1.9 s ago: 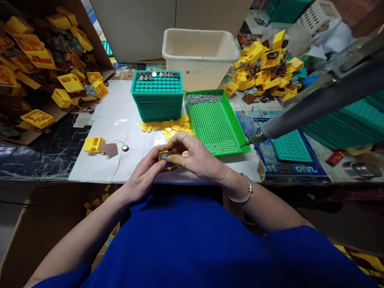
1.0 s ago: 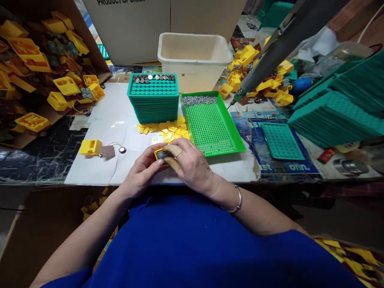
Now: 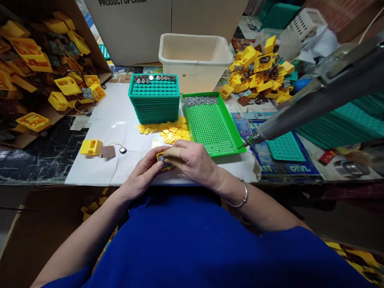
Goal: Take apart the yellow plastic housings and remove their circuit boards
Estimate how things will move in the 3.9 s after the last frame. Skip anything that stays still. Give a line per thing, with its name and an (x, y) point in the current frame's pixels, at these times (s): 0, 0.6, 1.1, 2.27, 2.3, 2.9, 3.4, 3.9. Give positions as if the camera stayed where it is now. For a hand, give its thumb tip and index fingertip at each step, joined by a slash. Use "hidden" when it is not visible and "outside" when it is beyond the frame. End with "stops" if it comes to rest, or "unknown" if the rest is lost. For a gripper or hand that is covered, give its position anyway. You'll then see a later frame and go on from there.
yellow plastic housing: (164, 161) (163, 159) (164, 158) (167, 160) (167, 160) (165, 160) (171, 160) (187, 160)
grey electric screwdriver: (321, 96) (321, 96) (321, 96) (321, 96) (321, 96) (321, 96) (321, 96) (336, 56)
small green circuit board: (161, 158) (161, 157) hidden (166, 158) (166, 158) (162, 158) (172, 159) (187, 160)
left hand: (162, 163)/(169, 150) (164, 160)/(166, 150) (166, 161)/(168, 150) (166, 162)/(171, 150) (166, 162)/(171, 150) (166, 161)/(170, 152) (173, 157)/(175, 150) (188, 157)/(190, 152)
right hand: (162, 160)/(161, 158) (160, 154)/(161, 155) (164, 154)/(165, 156) (169, 156)/(165, 154) (169, 156)/(165, 155) (163, 158)/(164, 159) (281, 91)/(293, 68) (256, 96)/(250, 103)

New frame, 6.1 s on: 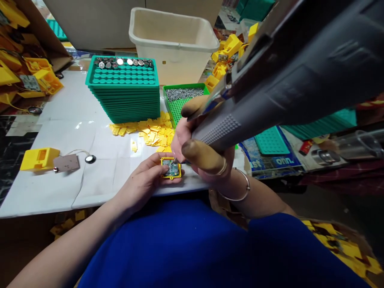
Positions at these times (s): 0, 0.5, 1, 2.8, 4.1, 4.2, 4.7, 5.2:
yellow plastic housing: (171, 169) (171, 168) (134, 164) (131, 170) (131, 170) (132, 171) (134, 169) (138, 173)
grey electric screwdriver: (288, 84) hidden (355, 10) stops
left hand: (171, 165)/(177, 154) (176, 166)/(175, 157) (138, 160)/(141, 156) (135, 180)/(133, 156) (140, 175)/(135, 155) (135, 170)/(134, 157) (141, 179)/(138, 160) (143, 180)/(142, 163)
right hand: (151, 158)/(155, 138) (174, 137)/(176, 131) (181, 118)/(168, 95) (138, 56)/(133, 62) (140, 170)/(136, 172) (140, 171)/(136, 173) (140, 174)/(143, 176) (139, 170)/(148, 168)

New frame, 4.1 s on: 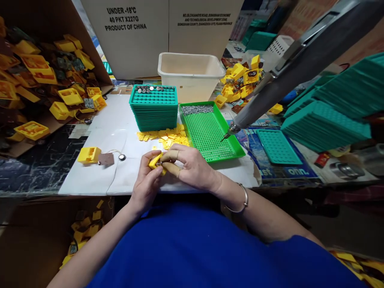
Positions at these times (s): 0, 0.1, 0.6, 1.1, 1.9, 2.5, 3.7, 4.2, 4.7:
yellow plastic housing: (157, 163) (157, 164) (158, 164) (160, 168) (148, 170) (160, 166) (174, 166) (175, 169) (186, 169)
grey electric screwdriver: (294, 70) (294, 70) (294, 70) (294, 70) (294, 70) (294, 70) (294, 70) (294, 70) (308, 56)
small flat yellow cover: hidden hidden hidden hidden hidden (177, 161) (175, 163) (176, 169) (187, 167)
left hand: (163, 167)/(159, 153) (159, 163)/(159, 154) (163, 172)/(161, 157) (164, 173)/(164, 160) (151, 165)/(150, 161) (164, 162)/(162, 158) (178, 170)/(179, 159) (176, 176)/(185, 166) (197, 166)/(192, 166)
right hand: (164, 164)/(160, 165) (164, 164)/(160, 165) (162, 167)/(164, 170) (160, 166)/(168, 165) (153, 148)/(154, 151) (176, 164)/(177, 156) (177, 166)/(177, 158) (173, 171)/(177, 163) (266, 91)/(273, 75)

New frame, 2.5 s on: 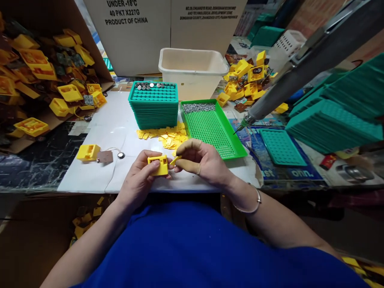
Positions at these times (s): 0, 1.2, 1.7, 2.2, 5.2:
yellow plastic housing: (158, 166) (172, 165) (173, 169) (185, 169) hidden
grey electric screwdriver: (303, 70) (303, 70) (303, 70) (313, 50) (264, 98)
small flat yellow cover: (175, 161) (173, 162) (175, 168) (186, 167) hidden
left hand: (161, 161)/(160, 157) (176, 169)/(178, 158) (174, 176)/(183, 166) (196, 165)/(191, 166) (65, 175)/(68, 174)
right hand: (174, 164)/(175, 156) (175, 165)/(176, 157) (171, 171)/(175, 162) (269, 88)/(277, 71) unknown

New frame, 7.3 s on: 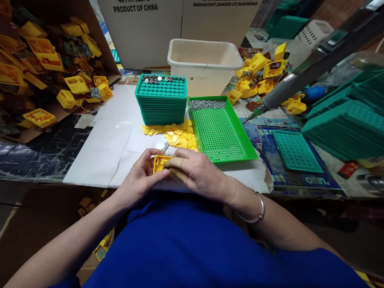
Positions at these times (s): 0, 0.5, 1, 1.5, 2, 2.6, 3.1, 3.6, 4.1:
yellow plastic housing: (162, 166) (161, 181) (167, 173) (164, 166) (166, 170) (168, 172) (169, 168) (180, 166) (195, 166)
grey electric screwdriver: (315, 66) (315, 66) (315, 66) (315, 66) (315, 66) (315, 66) (315, 66) (315, 66) (370, 60)
small circuit board with wired buzzer: (165, 148) hidden hidden hidden hidden (167, 172) (167, 166) (180, 165) (195, 167)
left hand: (170, 171)/(163, 156) (163, 183)/(170, 169) (173, 177)/(174, 162) (172, 167)/(170, 156) (171, 170)/(172, 162) (166, 173)/(176, 163) (169, 169)/(177, 159) (178, 166)/(184, 158) (194, 165)/(199, 160)
right hand: (169, 170)/(164, 171) (174, 177)/(163, 168) (176, 181)/(171, 174) (173, 190)/(151, 182) (176, 183)/(170, 179) (170, 171)/(166, 169) (170, 167)/(169, 165) unknown

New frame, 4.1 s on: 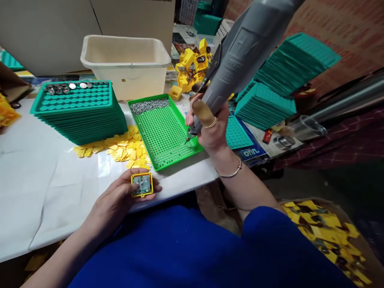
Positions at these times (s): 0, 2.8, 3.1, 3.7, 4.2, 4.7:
yellow plastic housing: (142, 185) (91, 193) (101, 187) (94, 192) (87, 193) (102, 189)
grey electric screwdriver: (237, 60) (211, 17) stops
left hand: (141, 183)/(149, 174) (96, 188)/(102, 178) (94, 187)/(105, 173) (91, 189)/(95, 177) (89, 207)/(84, 177) (118, 196)/(102, 170)
right hand: (193, 101)/(190, 102) (124, 155)/(111, 125) (65, 101)/(50, 102) (63, 96)/(67, 101) (39, 125)/(37, 130) (101, 180)/(98, 179)

